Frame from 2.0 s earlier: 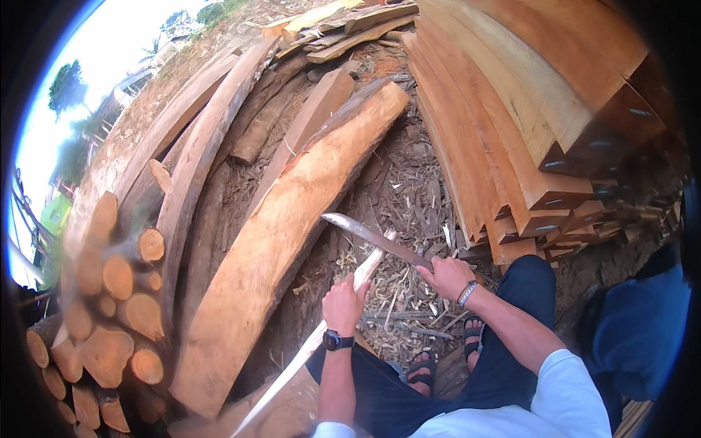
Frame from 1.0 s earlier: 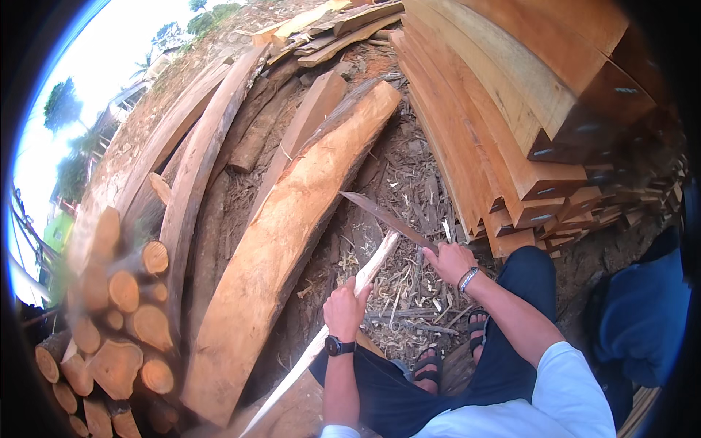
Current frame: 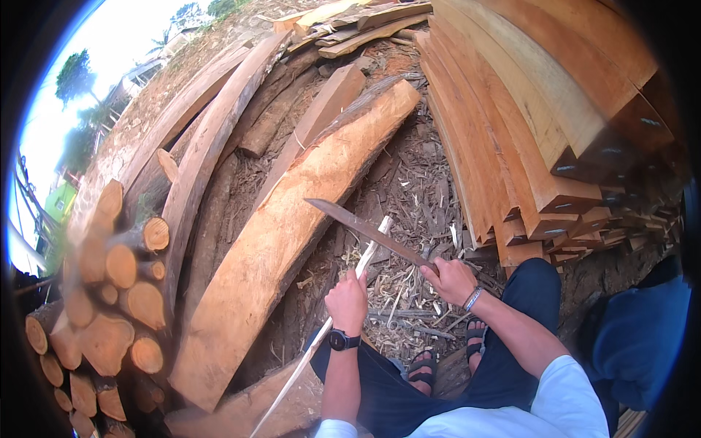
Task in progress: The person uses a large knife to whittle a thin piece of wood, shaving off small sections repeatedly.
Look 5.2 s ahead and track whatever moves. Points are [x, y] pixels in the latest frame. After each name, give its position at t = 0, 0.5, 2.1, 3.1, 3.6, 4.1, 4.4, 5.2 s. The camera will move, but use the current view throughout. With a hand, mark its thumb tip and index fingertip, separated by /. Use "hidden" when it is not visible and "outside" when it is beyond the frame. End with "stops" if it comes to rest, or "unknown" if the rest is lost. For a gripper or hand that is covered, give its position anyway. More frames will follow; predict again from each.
large machete knife: [383, 240] [386, 254] [442, 220] [374, 272] [385, 264] [380, 284] [383, 279] [391, 258]
thin pale pointed wooden stick: [330, 323] [331, 324] [320, 324] [269, 344] [268, 349] [262, 351] [265, 340] [301, 301]
left hand: [364, 273]/[353, 283] [368, 273]/[356, 285] [306, 316]/[324, 291] [296, 322]/[309, 324] [306, 322]/[315, 324] [315, 314]/[323, 318] [312, 311]/[322, 316] [305, 286]/[326, 288]
right hand: [422, 268]/[440, 272] [420, 274]/[441, 275] [438, 251]/[445, 256] [416, 293]/[433, 302] [417, 290]/[434, 301] [414, 297]/[435, 308] [417, 296]/[437, 308] [419, 281]/[437, 291]

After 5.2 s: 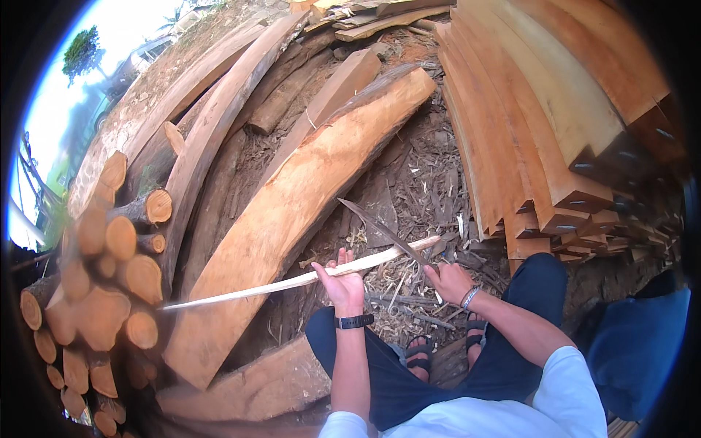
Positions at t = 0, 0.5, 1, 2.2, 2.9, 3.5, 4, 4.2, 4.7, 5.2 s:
large machete knife: [400, 242] [418, 212] [411, 217] [408, 225] [411, 228] [405, 223] [421, 209] [403, 228] [398, 229] [387, 255]
thin pale pointed wooden stick: [307, 279] [329, 273] [324, 298] [319, 285] [318, 286] [316, 281] [315, 283] [315, 287] [310, 293] [298, 295]
left hand: [311, 264]/[333, 267] [355, 250]/[377, 254] [355, 257]/[357, 252] [336, 259]/[342, 252] [342, 261]/[345, 252] [333, 262]/[338, 253] [337, 263]/[340, 253] [343, 264]/[343, 254] [336, 256]/[350, 255] [303, 272]/[323, 282]
right hand: [427, 267]/[443, 279] [440, 243]/[453, 256] [435, 251]/[451, 257] [433, 252]/[451, 257] [432, 253]/[449, 257] [434, 249]/[451, 252] [439, 241]/[454, 249] [432, 250]/[449, 257] [428, 256]/[445, 262] [416, 278]/[434, 281]

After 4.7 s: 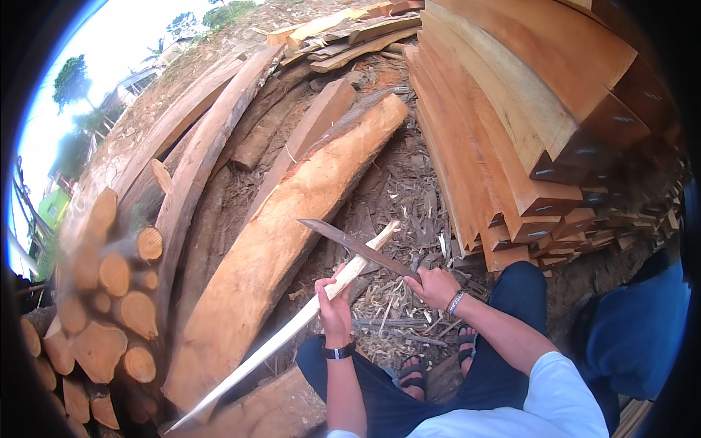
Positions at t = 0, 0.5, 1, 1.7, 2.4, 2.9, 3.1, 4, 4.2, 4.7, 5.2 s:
large machete knife: [376, 256] [367, 281] [368, 275] [364, 287] [362, 285] [381, 258] [375, 268] [373, 266] [381, 259] [368, 272] [382, 257]
left hand: [317, 286]/[331, 284] [288, 304]/[308, 312] [289, 309]/[304, 320] [297, 309]/[310, 317] [290, 311]/[304, 319] [282, 316]/[295, 323] [282, 315]/[297, 323] [283, 316]/[296, 323] [284, 314]/[299, 321] [294, 307]/[308, 317] [288, 312]/[301, 321]
right hand: [407, 278]/[425, 282] [397, 301]/[417, 302] [400, 292]/[418, 289] [396, 299]/[416, 295] [398, 295]/[417, 293] [406, 283]/[425, 284] [404, 286]/[423, 288] [405, 285]/[425, 284] [406, 283]/[425, 284] [403, 288]/[422, 287] [408, 278]/[426, 281]

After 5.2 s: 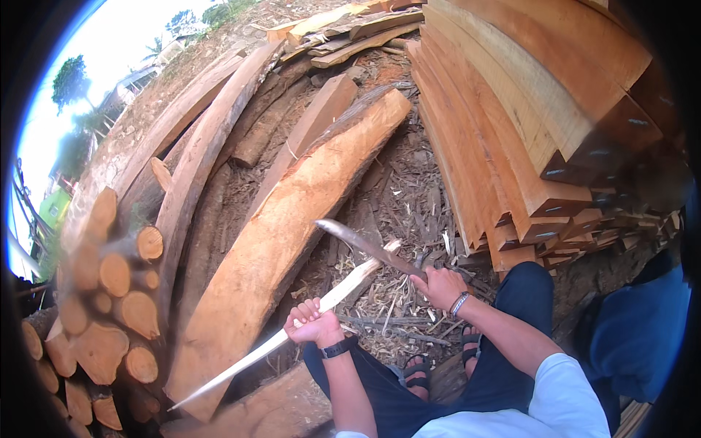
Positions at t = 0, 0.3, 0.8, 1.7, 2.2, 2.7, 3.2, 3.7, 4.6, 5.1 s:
large machete knife: [386, 256] [375, 270] [394, 246] [417, 220] [423, 220] [404, 241] [404, 242] [414, 224] [372, 286] [380, 272]
thin pale pointed wooden stick: [294, 326] [293, 327] [289, 327] [299, 310] [299, 309] [295, 307] [294, 306] [291, 307] [280, 328] [285, 331]
left hand: [290, 314]/[304, 323] [293, 311]/[307, 321] [279, 319]/[294, 328] [287, 314]/[296, 311] [286, 312]/[295, 309] [295, 308]/[305, 306] [299, 307]/[310, 304] [282, 304]/[290, 303] [286, 302]/[303, 310] [295, 300]/[306, 312]
right hand: [413, 278]/[431, 280] [409, 285]/[428, 285] [417, 271]/[434, 277] [429, 253]/[436, 276] [422, 270]/[434, 271] [419, 285]/[426, 282] [423, 280]/[432, 283] [423, 273]/[435, 276] [405, 297]/[426, 302] [409, 294]/[427, 298]

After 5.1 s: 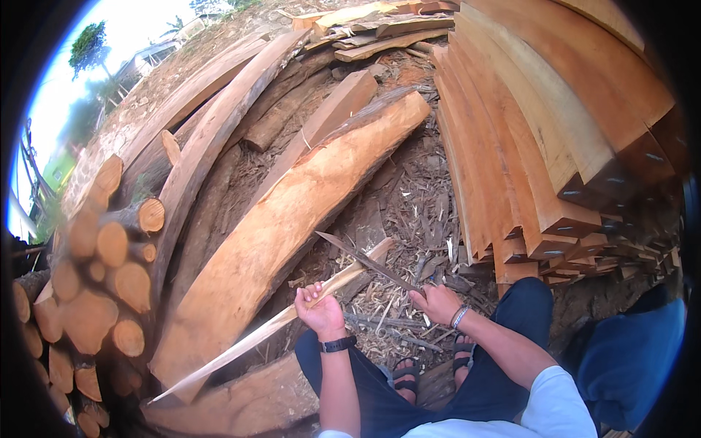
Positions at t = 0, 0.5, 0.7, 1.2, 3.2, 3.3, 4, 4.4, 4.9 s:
large machete knife: [383, 270] [378, 280] [381, 275] [386, 265] [381, 279] [376, 280] [393, 265] [386, 271] [374, 290]
thin pale pointed wooden stick: [282, 320] [281, 324] [280, 325] [276, 327] [288, 349] [292, 348] [278, 339] [280, 344] [254, 324]
left hand: [296, 289]/[306, 303] [302, 288]/[311, 304] [302, 288]/[311, 304] [300, 291]/[307, 306] [349, 309]/[346, 315] [349, 309]/[345, 315] [330, 311]/[329, 317] [337, 312]/[334, 319] [286, 311]/[300, 314]
right hand: [410, 296]/[427, 302] [409, 298]/[425, 304] [410, 296]/[425, 304] [414, 289]/[431, 297] [410, 296]/[424, 307] [408, 298]/[422, 308] [418, 289]/[434, 304] [415, 292]/[431, 308] [404, 306]/[422, 318]

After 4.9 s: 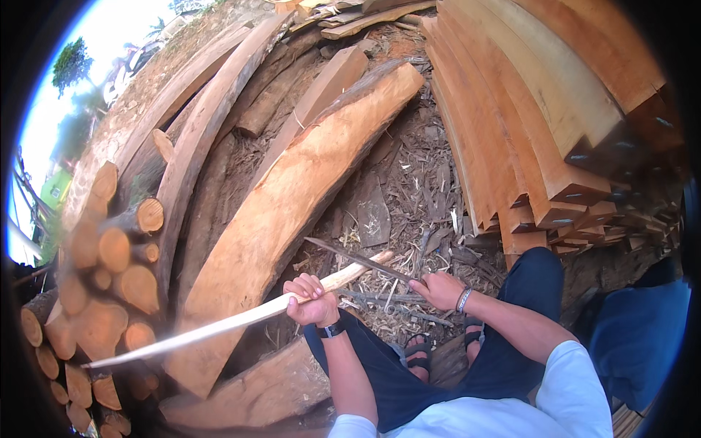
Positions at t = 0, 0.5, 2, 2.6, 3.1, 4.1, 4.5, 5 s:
large machete knife: [379, 267] [389, 224] [389, 207] [386, 230] [397, 212] [388, 229] [388, 223] [383, 237]
thin pale pointed wooden stick: [257, 313] [306, 296] [300, 309] [302, 313] [297, 313] [293, 314] [293, 309] [293, 304]
left hand: [289, 296]/[304, 298] [296, 289]/[309, 294] [352, 258]/[351, 244] [349, 262]/[345, 247] [346, 259]/[344, 245] [339, 261]/[337, 248] [329, 259]/[329, 246] [329, 256]/[331, 248]
right hand: [411, 282]/[431, 293] [412, 266]/[430, 270] [424, 249]/[439, 258] [424, 255]/[444, 263] [425, 246]/[440, 256] [423, 253]/[441, 261] [422, 255]/[440, 260] [419, 261]/[439, 260]

